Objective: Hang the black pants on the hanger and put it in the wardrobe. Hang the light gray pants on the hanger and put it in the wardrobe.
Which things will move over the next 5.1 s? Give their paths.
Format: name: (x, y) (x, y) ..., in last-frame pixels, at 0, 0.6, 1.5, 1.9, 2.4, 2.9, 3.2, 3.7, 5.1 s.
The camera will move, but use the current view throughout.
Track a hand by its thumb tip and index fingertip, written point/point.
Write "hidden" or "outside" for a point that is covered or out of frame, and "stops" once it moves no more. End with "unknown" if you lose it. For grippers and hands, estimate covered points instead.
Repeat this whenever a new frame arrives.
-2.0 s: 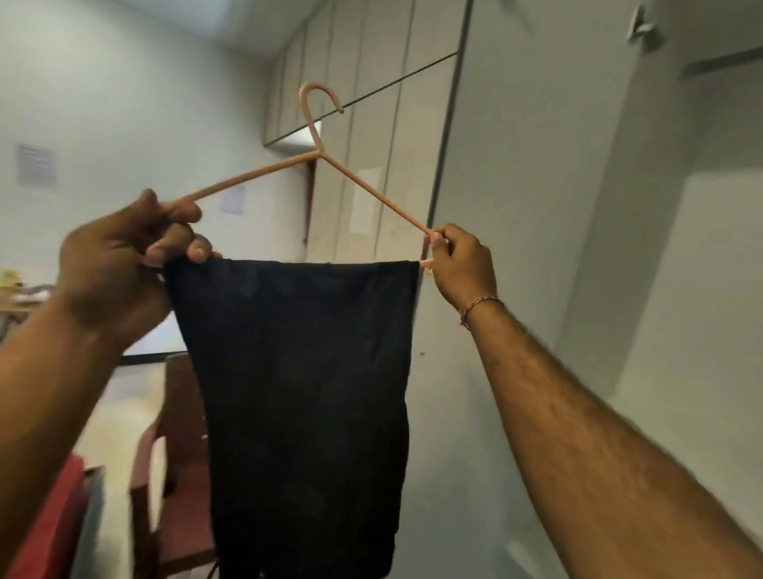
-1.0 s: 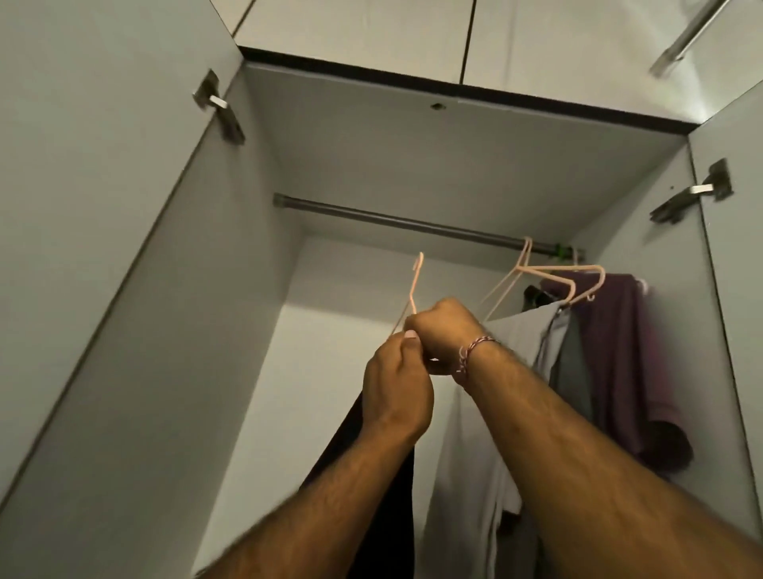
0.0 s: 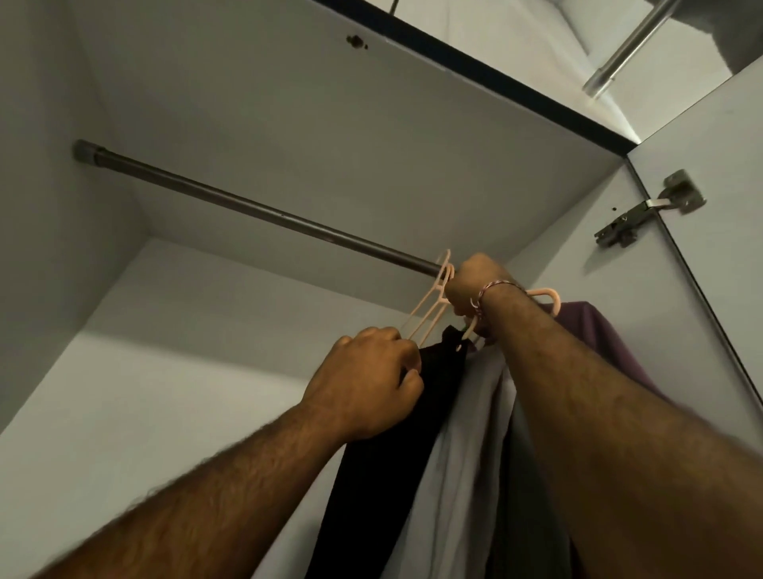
black pants: (387, 466) (378, 513) (362, 567) (362, 567) hidden hidden hidden hidden hidden
peach plastic hanger: (438, 298) (413, 310) (344, 334) hidden hidden hidden hidden hidden hidden
left hand: (419, 364)/(419, 365) (425, 414)/(420, 374) outside unknown
right hand: (451, 282)/(454, 293) (447, 301)/(448, 304) outside unknown

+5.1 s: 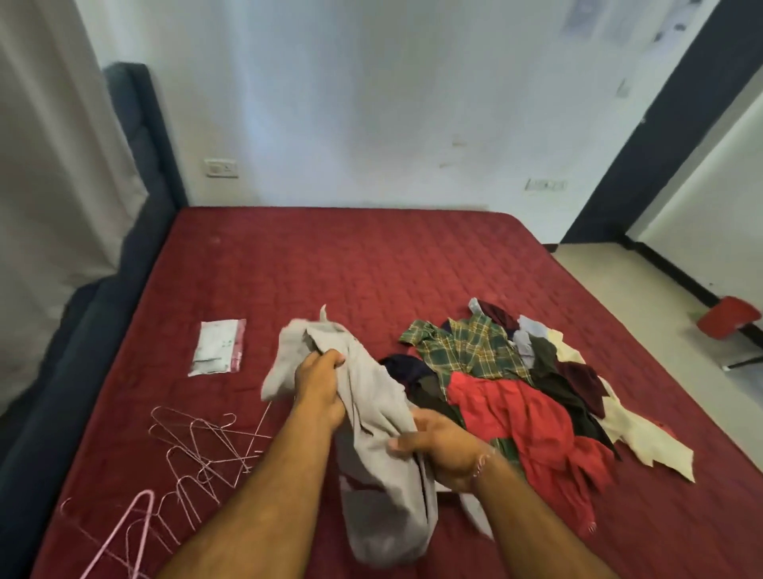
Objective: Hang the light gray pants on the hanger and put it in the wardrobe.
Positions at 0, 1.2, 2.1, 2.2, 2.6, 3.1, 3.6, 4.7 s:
light gray pants: (370, 436) (291, 356) (402, 318) (407, 302) (438, 259) (389, 274) (331, 207) (384, 128)
left hand: (346, 363)/(349, 354) (328, 267)/(342, 299) (389, 271)/(386, 289) (380, 253)/(391, 259) (431, 68)/(393, 120) (352, 96)/(354, 105) outside outside
right hand: (386, 450)/(368, 430) (410, 326)/(378, 327) (572, 109)/(562, 94) (598, 90)/(588, 77) (679, 33)/(662, 36) (527, 90)/(528, 109) outside outside

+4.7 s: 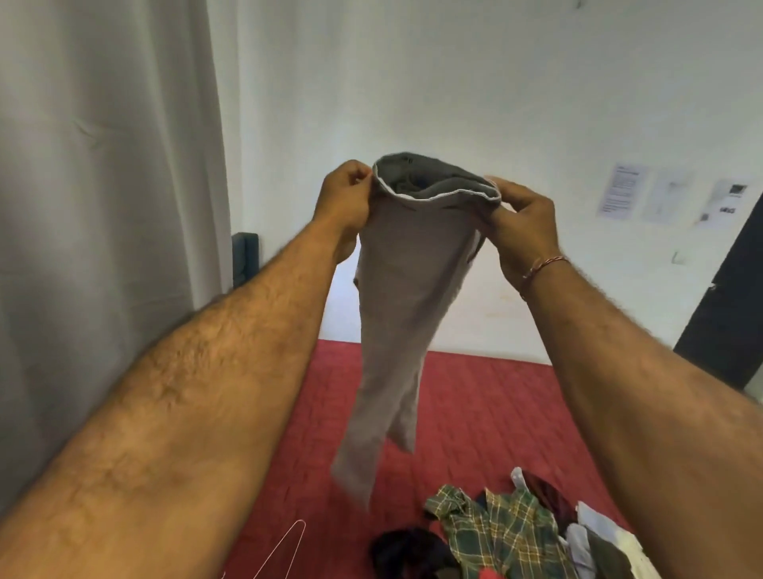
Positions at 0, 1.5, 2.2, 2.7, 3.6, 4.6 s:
light gray pants: (405, 298) outside outside outside outside outside
left hand: (373, 181)/(379, 190) outside outside outside outside outside
right hand: (467, 201)/(473, 185) outside outside outside outside outside

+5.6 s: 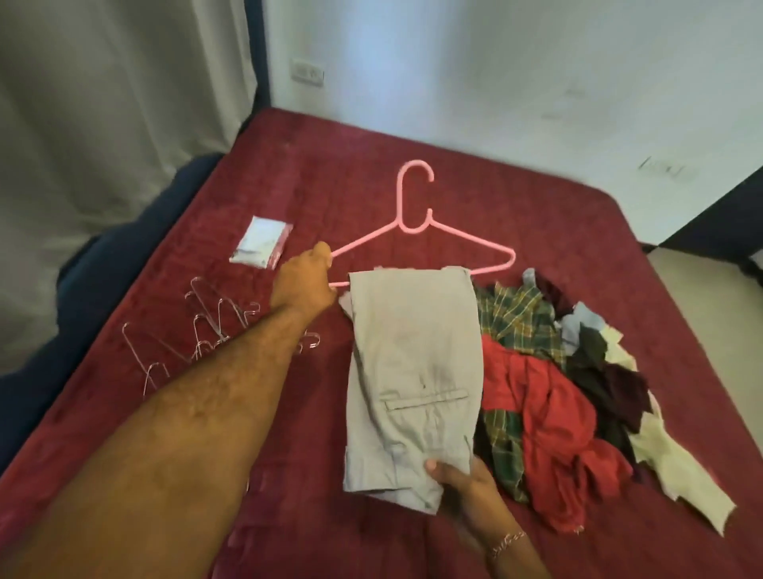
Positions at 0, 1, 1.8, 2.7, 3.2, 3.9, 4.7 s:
light gray pants: (415, 376) (473, 71) (462, 157) (452, 49) (446, 34) outside (457, 10)
pink plastic hanger: (417, 245) outside (419, 290) hidden hidden hidden hidden
left hand: (326, 290)/(324, 271) (328, 11)/outside (303, 264)/(312, 265) unknown
right hand: (418, 474)/(416, 443) outside outside unknown

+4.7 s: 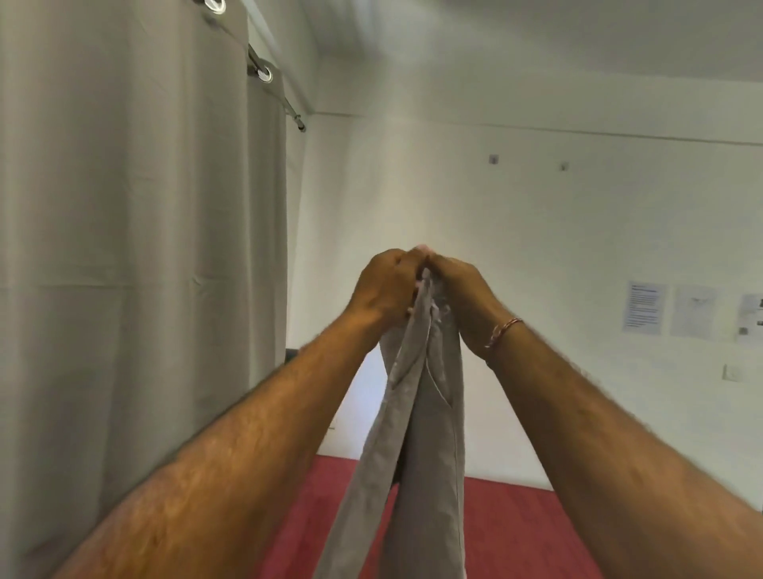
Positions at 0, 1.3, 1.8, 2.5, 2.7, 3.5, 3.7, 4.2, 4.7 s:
light gray pants: (411, 430) (395, 473) (422, 406) outside outside outside outside outside outside
left hand: (418, 245)/(428, 275) (387, 347)/(375, 354) (414, 352)/(419, 346) outside outside outside outside outside outside
right hand: (419, 251)/(408, 275) (443, 370)/(434, 366) (468, 361)/(462, 350) outside outside outside outside outside outside

